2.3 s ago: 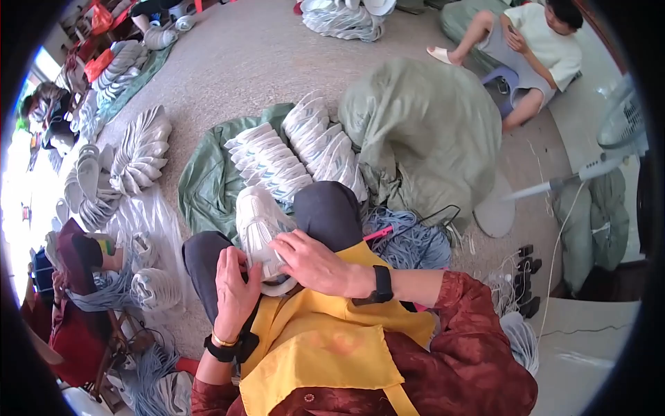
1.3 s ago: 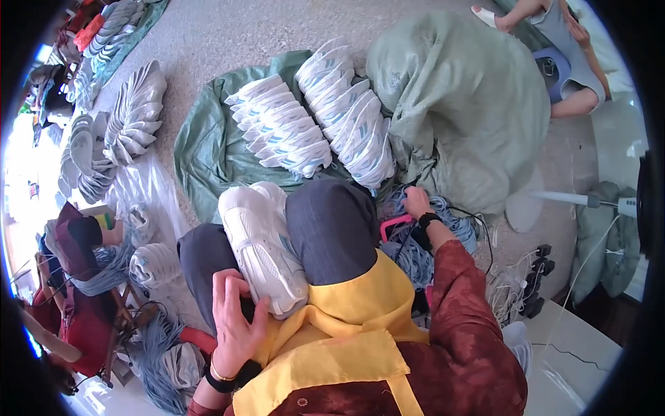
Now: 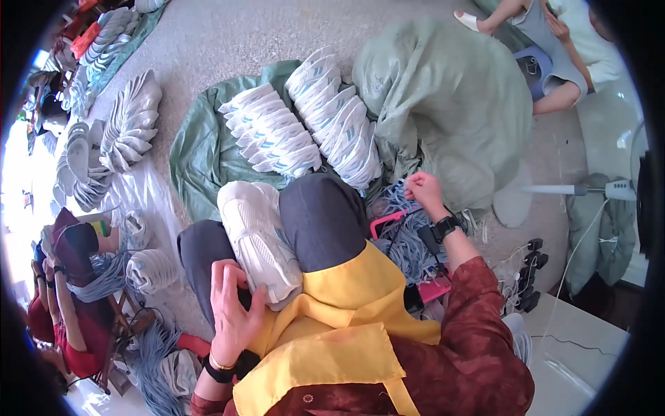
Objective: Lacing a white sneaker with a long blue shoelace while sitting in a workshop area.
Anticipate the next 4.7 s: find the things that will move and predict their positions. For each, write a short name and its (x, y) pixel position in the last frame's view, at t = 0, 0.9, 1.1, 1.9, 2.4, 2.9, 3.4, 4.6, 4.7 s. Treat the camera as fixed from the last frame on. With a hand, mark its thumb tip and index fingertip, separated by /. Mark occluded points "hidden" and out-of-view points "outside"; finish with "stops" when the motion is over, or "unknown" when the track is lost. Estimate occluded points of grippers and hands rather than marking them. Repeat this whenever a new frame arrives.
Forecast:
long blue shoelace: (401, 193) (355, 262) (349, 262) (341, 225) (343, 222) (281, 292) (293, 286) (274, 243) (274, 241)
left hand: (259, 292)/(245, 282) (281, 320)/(279, 290) (290, 324)/(285, 316) (188, 305)/(212, 310) (154, 299)/(173, 313) (276, 305)/(272, 304) (292, 295)/(283, 294) (266, 268)/(249, 269) (267, 267)/(250, 268)
right hand: (406, 181)/(407, 181) (293, 326)/(290, 315) (305, 326)/(297, 320) (477, 159)/(474, 156) (506, 168)/(505, 166) (293, 284)/(277, 274) (298, 291)/(293, 286) (287, 242)/(286, 240) (289, 237)/(288, 235)

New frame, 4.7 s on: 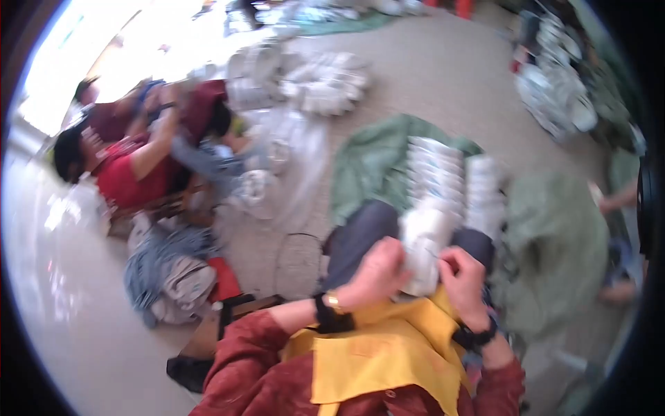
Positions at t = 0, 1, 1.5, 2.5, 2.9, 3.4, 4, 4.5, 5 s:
long blue shoelace: (432, 255) (433, 245) (433, 246) (430, 245) (430, 247) (427, 244) (430, 241) (419, 239) (423, 243)
left hand: (407, 268)/(399, 259) (418, 246)/(408, 232) (419, 250)/(407, 238) (420, 247)/(407, 237) (421, 248)/(409, 240) (418, 245)/(415, 236) (419, 240)/(419, 237) (381, 228)/(379, 223) (394, 243)/(398, 236)
right hand: (443, 260)/(444, 258) (440, 247)/(443, 248) (440, 249)/(443, 250) (435, 246)/(437, 249) (434, 248)/(435, 250) (439, 250)/(440, 248) (435, 246)/(438, 243) (446, 251)/(448, 243) (444, 253)/(447, 250)

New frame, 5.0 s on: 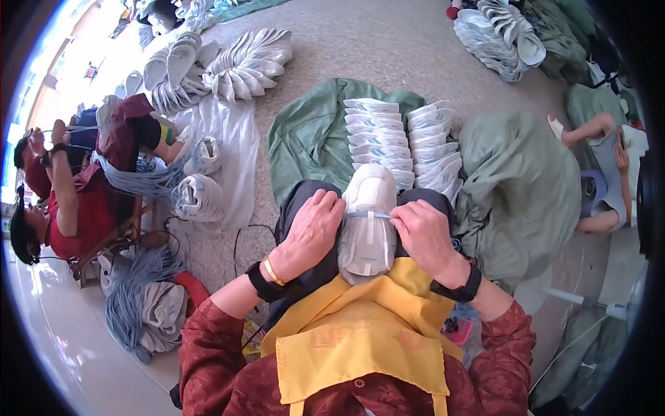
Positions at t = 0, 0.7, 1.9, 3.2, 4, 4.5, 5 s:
long blue shoelace: (368, 214) (377, 215) (369, 214) (368, 223) (383, 222) (358, 234) (367, 212)
left hand: (337, 221)/(339, 213) (327, 215)/(333, 212) (139, 195)/(139, 197) (49, 218)/(48, 217) (49, 218)/(46, 217) (32, 213)/(31, 211) (235, 262)/(233, 267)
right hand: (394, 220)/(397, 217) (426, 223)/(426, 219) (530, 229)/(525, 223) (574, 265)/(576, 259) (579, 281)/(581, 276) (584, 260)/(582, 259) (487, 247)/(481, 245)

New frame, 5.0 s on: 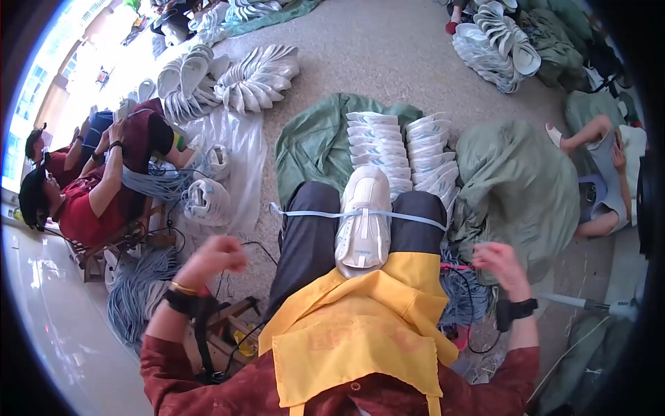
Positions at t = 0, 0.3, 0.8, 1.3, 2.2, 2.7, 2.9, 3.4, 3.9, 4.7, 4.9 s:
left hand: (241, 255)/(238, 260) (320, 258)/(316, 256) (340, 218)/(339, 211) (344, 216)/(340, 212) (353, 203)/(345, 202) (352, 207)/(349, 204) (354, 207)/(347, 204) (353, 207)/(348, 202) (370, 219)/(353, 202) (374, 219)/(363, 203) (373, 219)/(363, 204)
right hand: (483, 248)/(477, 247) (407, 245)/(401, 240) (392, 209)/(391, 191) (392, 206)/(391, 195) (385, 209)/(388, 202) (386, 208)/(390, 201) (384, 206)/(388, 200) (386, 207)/(390, 203) (383, 225)/(385, 212) (395, 220)/(386, 212) (394, 221)/(385, 212)

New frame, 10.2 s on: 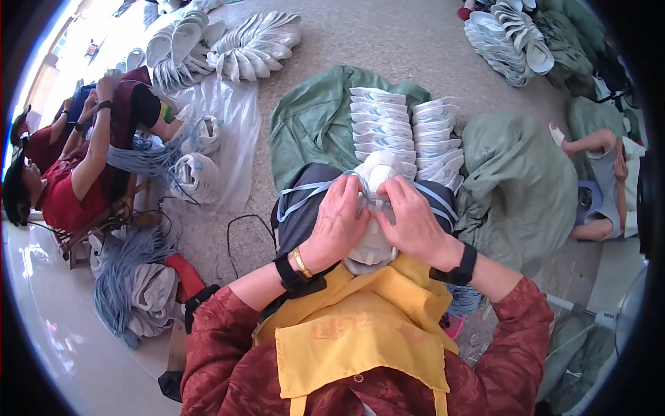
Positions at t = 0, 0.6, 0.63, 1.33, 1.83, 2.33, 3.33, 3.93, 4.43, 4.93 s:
long blue shoelace: (374, 202) (370, 199) (371, 199) (370, 200) (369, 204) (369, 202) (384, 205) (384, 196) stops
left hand: (362, 205)/(359, 189) (357, 208)/(363, 193) (357, 209)/(363, 194) (356, 210)/(363, 197) (354, 206)/(362, 195) (357, 204)/(362, 197) (372, 230)/(379, 225) (382, 206)/(377, 205) (383, 201)/(381, 205) (382, 207)/(379, 209)
right hand: (379, 211)/(382, 195) (372, 204)/(381, 188) (372, 204)/(381, 188) (375, 203)/(381, 191) (376, 209)/(381, 203) (373, 209)/(377, 205) (400, 247)/(407, 247) (395, 184)/(391, 185) (397, 187)/(389, 181) (385, 199)/(384, 199)

